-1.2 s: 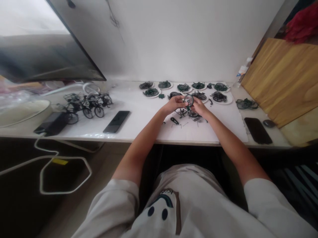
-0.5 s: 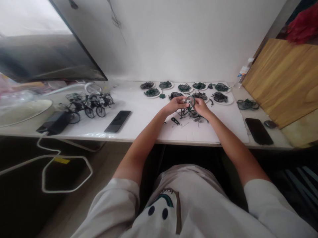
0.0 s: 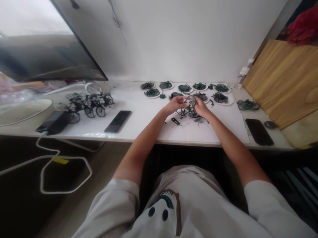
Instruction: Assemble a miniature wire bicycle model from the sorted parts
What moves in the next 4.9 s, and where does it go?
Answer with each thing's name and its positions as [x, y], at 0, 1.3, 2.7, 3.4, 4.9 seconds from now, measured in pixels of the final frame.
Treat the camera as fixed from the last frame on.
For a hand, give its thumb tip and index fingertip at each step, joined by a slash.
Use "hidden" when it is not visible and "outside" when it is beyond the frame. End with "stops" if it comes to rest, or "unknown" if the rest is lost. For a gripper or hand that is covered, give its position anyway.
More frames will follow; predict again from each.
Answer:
left hand: [189, 105]/[190, 100] [189, 104]/[189, 99] [189, 105]/[189, 99] [189, 105]/[190, 99] [182, 92]/[181, 94]

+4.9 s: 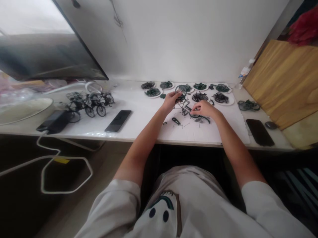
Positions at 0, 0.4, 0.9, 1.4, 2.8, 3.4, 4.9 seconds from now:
left hand: [183, 92]/[181, 94] [181, 92]/[179, 94] [183, 93]/[180, 95] [184, 93]/[182, 95] [189, 105]/[190, 99] stops
right hand: [190, 114]/[193, 113] [189, 124]/[188, 121] [186, 122]/[188, 120] [188, 103]/[190, 104] [189, 101]/[190, 101] [190, 102]/[190, 101] [191, 100]/[192, 99]

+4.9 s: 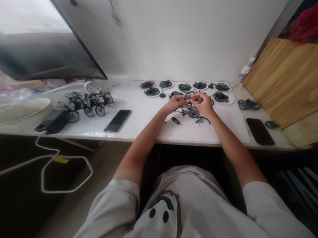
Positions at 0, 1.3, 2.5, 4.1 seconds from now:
partly assembled miniature bicycle: [189, 107] [189, 107] [185, 103] [185, 101]
left hand: [190, 102]/[191, 98] [189, 102]/[190, 100] [181, 89]/[178, 90] [184, 97]/[181, 95]
right hand: [190, 100]/[192, 98] [190, 100]/[190, 99] [191, 97]/[191, 97] [179, 116]/[179, 118]

